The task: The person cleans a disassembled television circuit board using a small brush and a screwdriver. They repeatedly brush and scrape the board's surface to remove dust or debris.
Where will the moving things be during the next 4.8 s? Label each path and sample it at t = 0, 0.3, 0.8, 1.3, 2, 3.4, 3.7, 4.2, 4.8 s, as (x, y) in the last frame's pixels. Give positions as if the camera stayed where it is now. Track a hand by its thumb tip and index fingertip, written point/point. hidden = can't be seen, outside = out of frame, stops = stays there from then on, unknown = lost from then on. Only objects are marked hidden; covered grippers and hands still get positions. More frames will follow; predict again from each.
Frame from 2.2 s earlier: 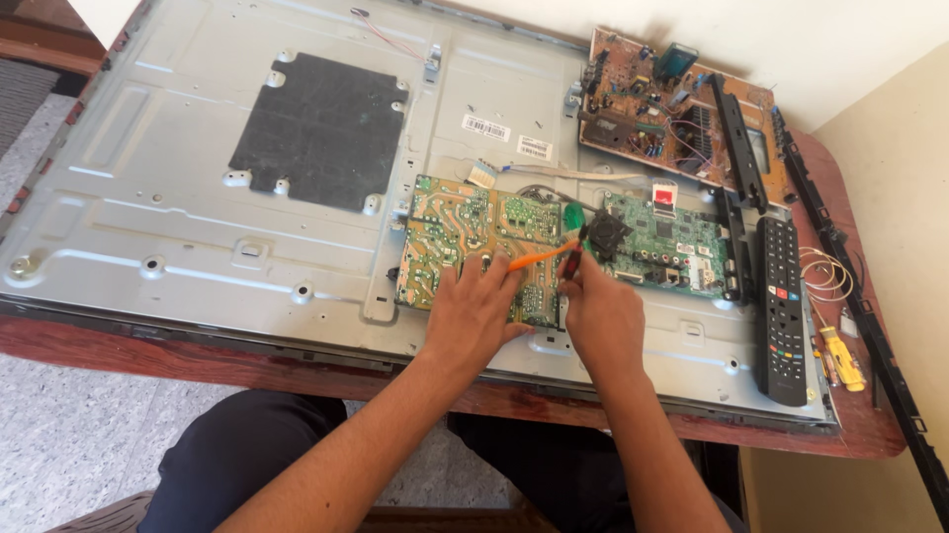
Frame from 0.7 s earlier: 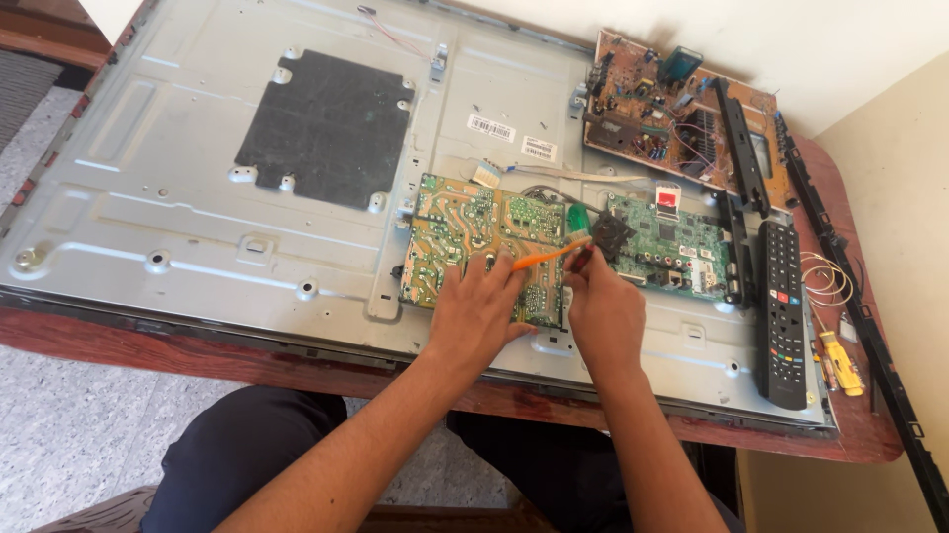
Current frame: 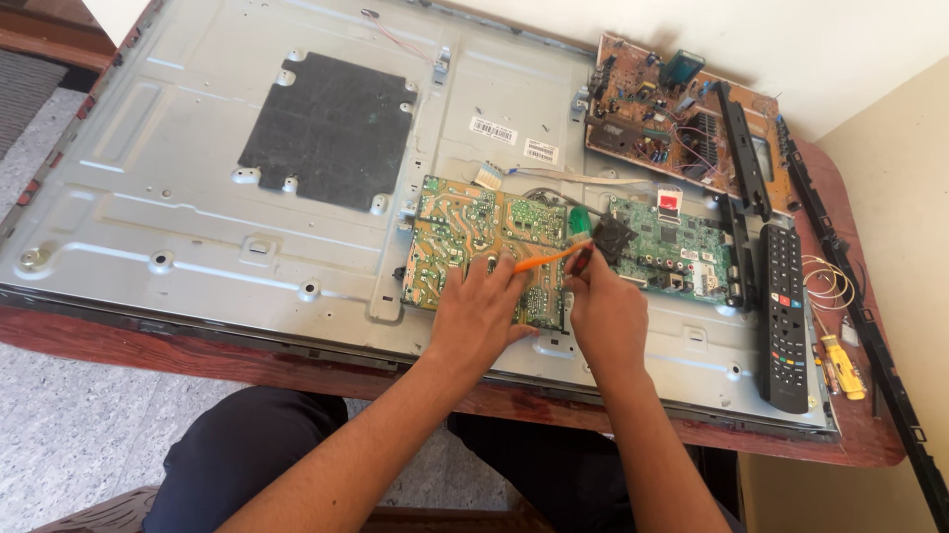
orange toothbrush: (549, 258) (549, 258) (551, 258) (549, 258) (550, 259) (552, 336) (529, 294) (524, 239) (545, 259)
red and black screwdriver: (581, 261) (583, 259) (582, 258) (588, 261) (624, 254) (653, 243) (647, 245) (607, 265) (595, 276)
left hand: (532, 336)/(517, 269) (533, 335)/(522, 270) (533, 336)/(520, 269) (532, 336)/(521, 269) (536, 336)/(521, 270) (512, 330)/(543, 324) (496, 305)/(519, 298) (528, 330)/(501, 260) (531, 339)/(524, 275)
right hand: (572, 281)/(574, 270) (575, 278)/(575, 267) (575, 270)/(576, 262) (576, 273)/(576, 262) (596, 273)/(598, 262) (625, 257)/(629, 248) (621, 261)/(624, 250) (588, 285)/(585, 273) (578, 291)/(578, 281)

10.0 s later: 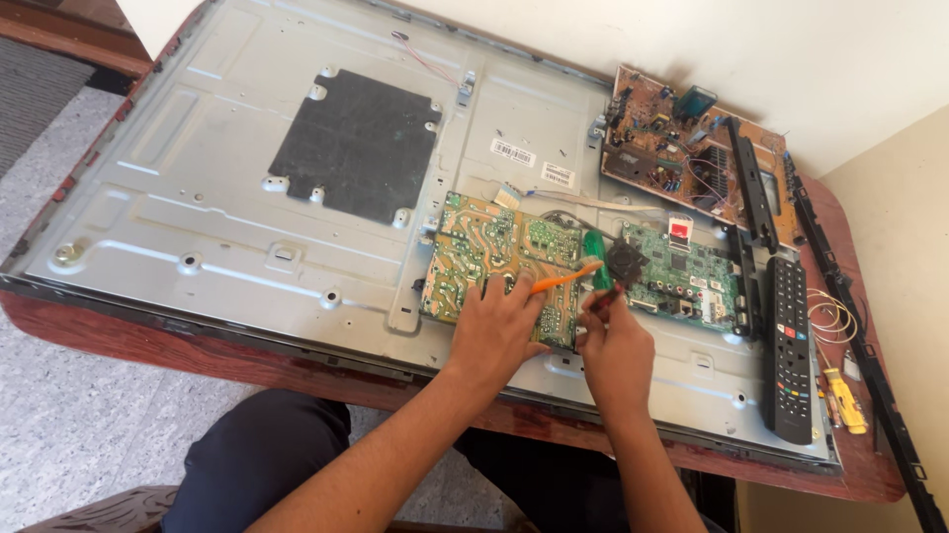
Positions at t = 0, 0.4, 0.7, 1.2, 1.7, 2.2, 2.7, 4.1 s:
orange toothbrush: (564, 278) (563, 279) (563, 281) (562, 279) (562, 278) (561, 278) (562, 279) (536, 302)
red and black screwdriver: (605, 299) (606, 297) (606, 302) (604, 281) (606, 301) (606, 277) (605, 285) (657, 285)
left hand: (543, 352)/(536, 290) (543, 352)/(539, 289) (544, 355)/(537, 291) (544, 353)/(538, 291) (542, 352)/(535, 290) (541, 354)/(536, 292) (542, 353)/(536, 292) (486, 340)/(520, 310)
right hand: (586, 309)/(586, 301) (589, 308)/(589, 301) (585, 308)/(587, 300) (590, 300)/(591, 291) (591, 310)/(589, 300) (591, 292)/(592, 285) (592, 291)/(591, 282) (629, 306)/(633, 293)

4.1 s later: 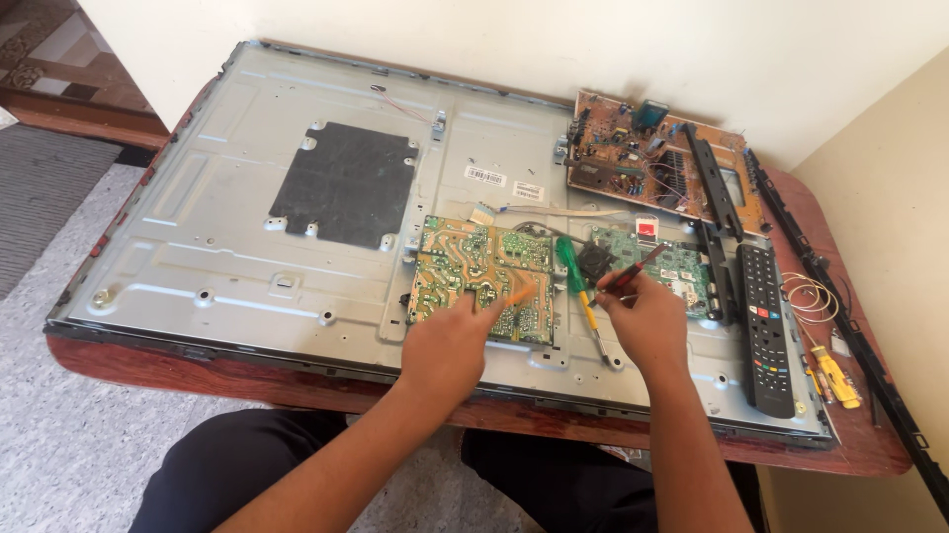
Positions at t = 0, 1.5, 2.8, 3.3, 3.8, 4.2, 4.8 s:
orange toothbrush: (512, 299) (533, 274) stops
red and black screwdriver: (624, 275) (568, 309) (580, 305) (570, 305) stops
left hand: (469, 337)/(499, 308) (528, 349)/(527, 289) stops
right hand: (601, 297)/(604, 285) (559, 324)/(560, 315) stops

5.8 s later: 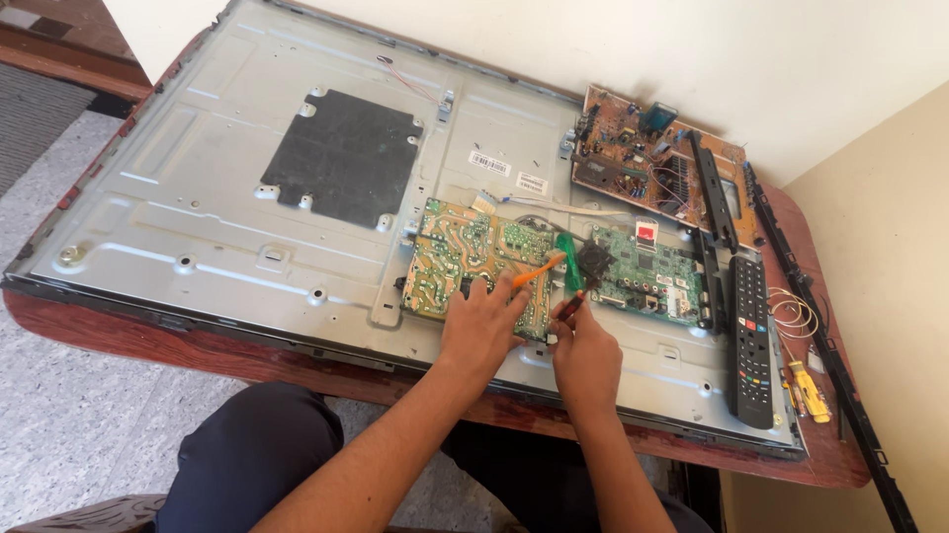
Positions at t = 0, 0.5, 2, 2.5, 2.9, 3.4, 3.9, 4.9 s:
orange toothbrush: (535, 272) (535, 273) (545, 361) (531, 350) (534, 366) (507, 309) (509, 304) (506, 301)
red and black screwdriver: (569, 308) (569, 298) (655, 270) (652, 281) (627, 286) (604, 280) (576, 281) (558, 290)
left hand: (519, 344)/(524, 286) (520, 344)/(524, 287) (497, 393)/(547, 355) (479, 385)/(527, 341) (481, 394)/(527, 359) (474, 348)/(507, 309) (493, 346)/(505, 314) (491, 354)/(500, 311)
right hand: (556, 320)/(558, 307) (562, 316)/(562, 305) (624, 279)/(629, 270) (624, 291)/(628, 282) (602, 307)/(605, 296) (583, 300)/(587, 288) (559, 299)/(559, 288) (549, 300)/(549, 291)

